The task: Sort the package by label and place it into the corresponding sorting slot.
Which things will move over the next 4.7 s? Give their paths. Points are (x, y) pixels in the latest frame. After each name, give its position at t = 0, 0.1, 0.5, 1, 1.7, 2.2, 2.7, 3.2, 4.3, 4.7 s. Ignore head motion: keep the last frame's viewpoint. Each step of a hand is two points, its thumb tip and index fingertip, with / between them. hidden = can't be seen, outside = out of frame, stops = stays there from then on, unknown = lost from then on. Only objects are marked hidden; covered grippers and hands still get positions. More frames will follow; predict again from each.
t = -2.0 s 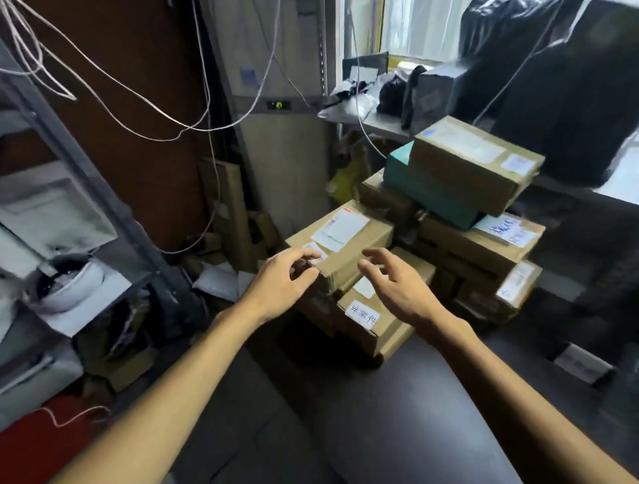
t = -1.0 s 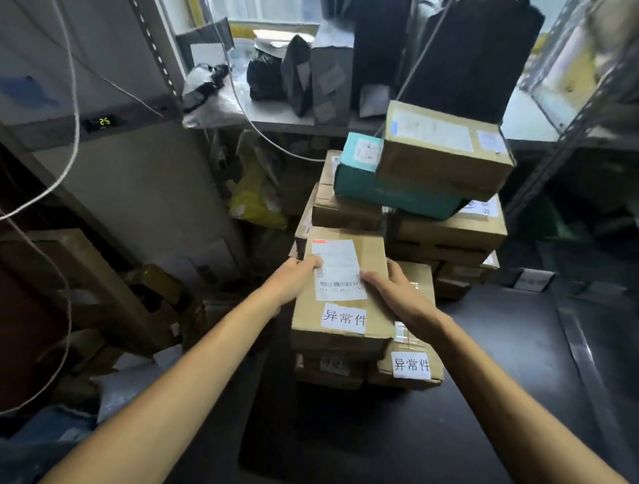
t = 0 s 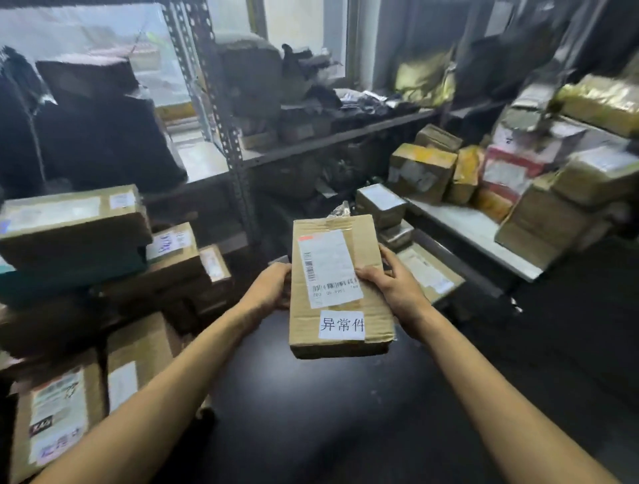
cardboard box with red-marked shipping label and 异常件 tag: (337, 284) (365, 279) (419, 265) (470, 223) (465, 212) (436, 206) (432, 215) (439, 215) hidden hidden
left hand: (295, 272)/(304, 280) (320, 264)/(336, 276) (371, 238)/(388, 248) (429, 213)/(441, 219) (436, 211)/(435, 218) (424, 206)/(406, 206) (425, 211)/(409, 216) (430, 206)/(415, 204) (343, 335)/(346, 326) (208, 385)/(228, 366)
right hand: (354, 267)/(365, 241) (382, 265)/(392, 238) (430, 254)/(438, 231) (475, 217)/(478, 201) (466, 205)/(458, 195) (437, 197)/(432, 195) (435, 208)/(429, 202) (433, 205)/(425, 205) (367, 288)/(361, 302) (253, 329)/(250, 340)

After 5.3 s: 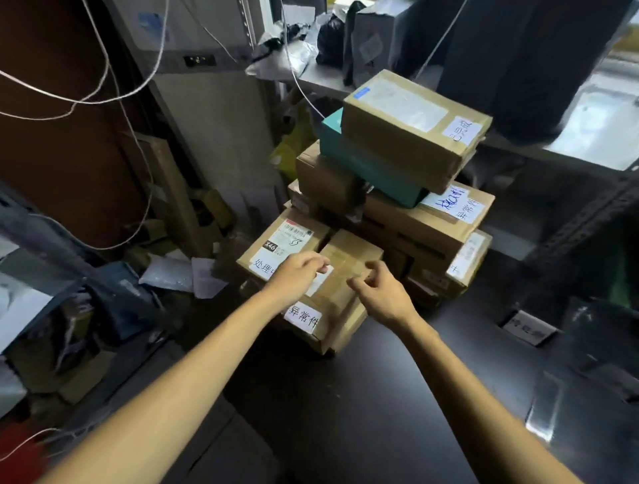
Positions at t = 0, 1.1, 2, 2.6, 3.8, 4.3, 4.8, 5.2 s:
narrow taped cardboard box with 异常件 tag: (332, 286) (341, 289) (457, 367) outside outside outside outside outside
left hand: (318, 259)/(332, 265) (334, 244)/(347, 252) (464, 335)/(429, 293) outside outside outside outside outside
right hand: (346, 277)/(360, 268) (309, 274)/(378, 253) (433, 336)/(535, 323) outside unknown

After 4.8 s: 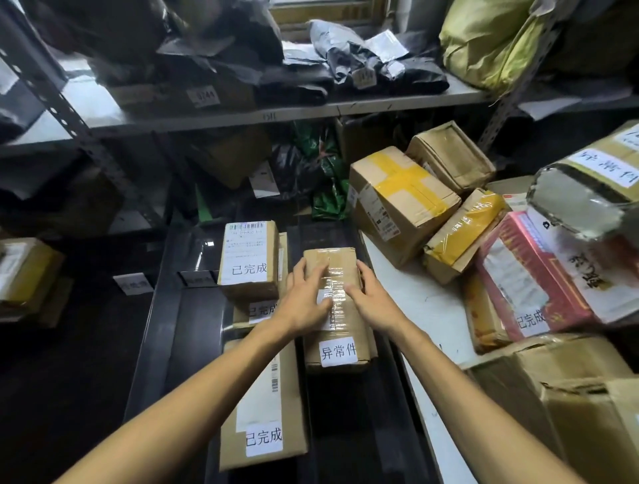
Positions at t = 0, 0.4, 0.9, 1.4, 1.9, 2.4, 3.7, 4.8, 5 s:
narrow taped cardboard box with 异常件 tag: (335, 309) (329, 321) stops
cardboard box with blue-marked shipping label and 已完成 tag: outside outside outside outside outside outside outside outside (55, 429)
left hand: (330, 297)/(325, 258) (308, 277)/(306, 238) outside outside outside outside outside outside outside/(12, 308)
right hand: (345, 282)/(347, 263) (305, 272)/(307, 239) outside outside outside outside outside (27, 435)/(83, 378) (95, 464)/(150, 404)

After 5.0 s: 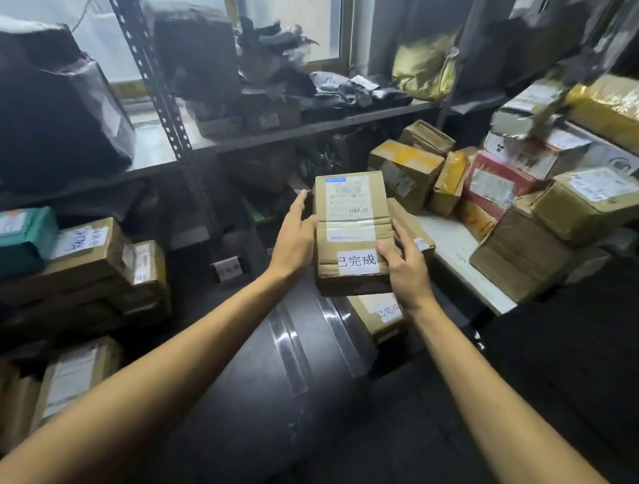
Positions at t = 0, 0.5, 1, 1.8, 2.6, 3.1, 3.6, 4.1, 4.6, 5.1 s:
cardboard box with blue-marked shipping label and 已完成 tag: (353, 232) (422, 207) (397, 186) (343, 190) (339, 192) (332, 181) stops
teal box with 已完成 tag: (22, 239) (22, 239) (22, 239) (22, 239) (22, 239) (22, 239) (22, 239) (22, 239) (22, 239) outside
left hand: (316, 215)/(307, 189) (392, 195)/(389, 181) (381, 175)/(374, 167) (325, 182)/(316, 172) (324, 186)/(313, 171) (320, 180)/(305, 165) (234, 233)/(222, 223) outside outside outside
right hand: (378, 241)/(384, 220) (444, 215)/(451, 195) (417, 189)/(414, 178) (360, 190)/(361, 183) (357, 190)/(360, 182) (347, 179)/(342, 166) (258, 204)/(247, 217) (34, 328)/(25, 331) outside outside

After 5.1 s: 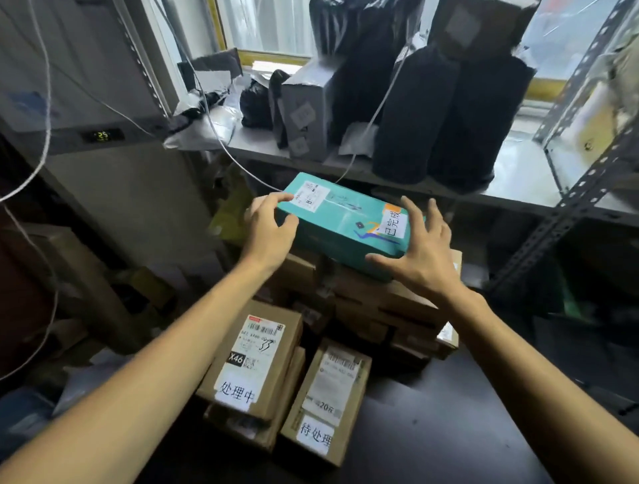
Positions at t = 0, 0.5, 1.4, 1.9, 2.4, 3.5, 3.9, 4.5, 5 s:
teal box with 已完成 tag: (346, 220) (355, 220) (446, 273) outside outside outside hidden hidden outside
left hand: (291, 215)/(293, 198) (301, 187)/(294, 178) (425, 206)/(379, 174) outside/(590, 329) unknown
right hand: (368, 257)/(402, 199) (394, 234)/(434, 217) (535, 341)/(513, 336) outside unknown

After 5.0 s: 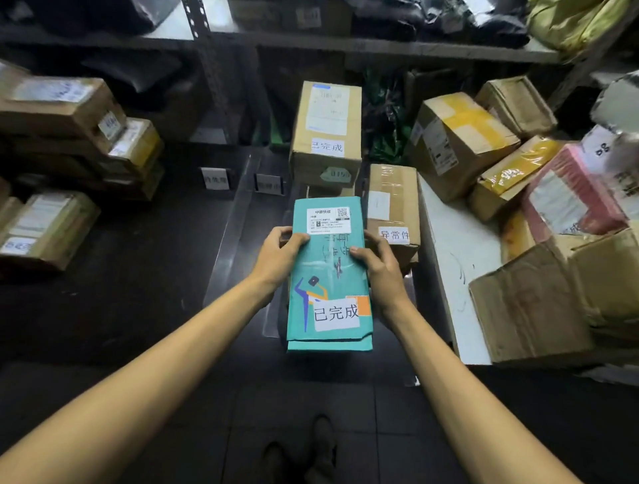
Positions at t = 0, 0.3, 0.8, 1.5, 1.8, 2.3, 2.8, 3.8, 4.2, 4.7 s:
teal box with 已完成 tag: (329, 273) (322, 263) (324, 258) (313, 251) (313, 251) (313, 251) hidden hidden hidden hidden
cardboard box with blue handwriting on its label: (60, 108) (60, 108) (60, 108) (60, 108) (60, 108) (60, 108) (60, 108) (60, 108) (63, 106) (76, 102)
left hand: (303, 233)/(300, 232) (301, 231)/(300, 225) (306, 239)/(301, 214) (299, 216)/(287, 196) (242, 205)/(248, 192) outside outside (9, 80)/(17, 75) (48, 120)/(63, 90) (39, 116)/(51, 70)
right hand: (349, 250)/(356, 236) (341, 245)/(348, 233) (335, 248)/(342, 229) (326, 225)/(324, 212) (264, 193)/(255, 197) outside outside (25, 71)/(19, 79) (68, 72)/(83, 70) (82, 69)/(97, 83)

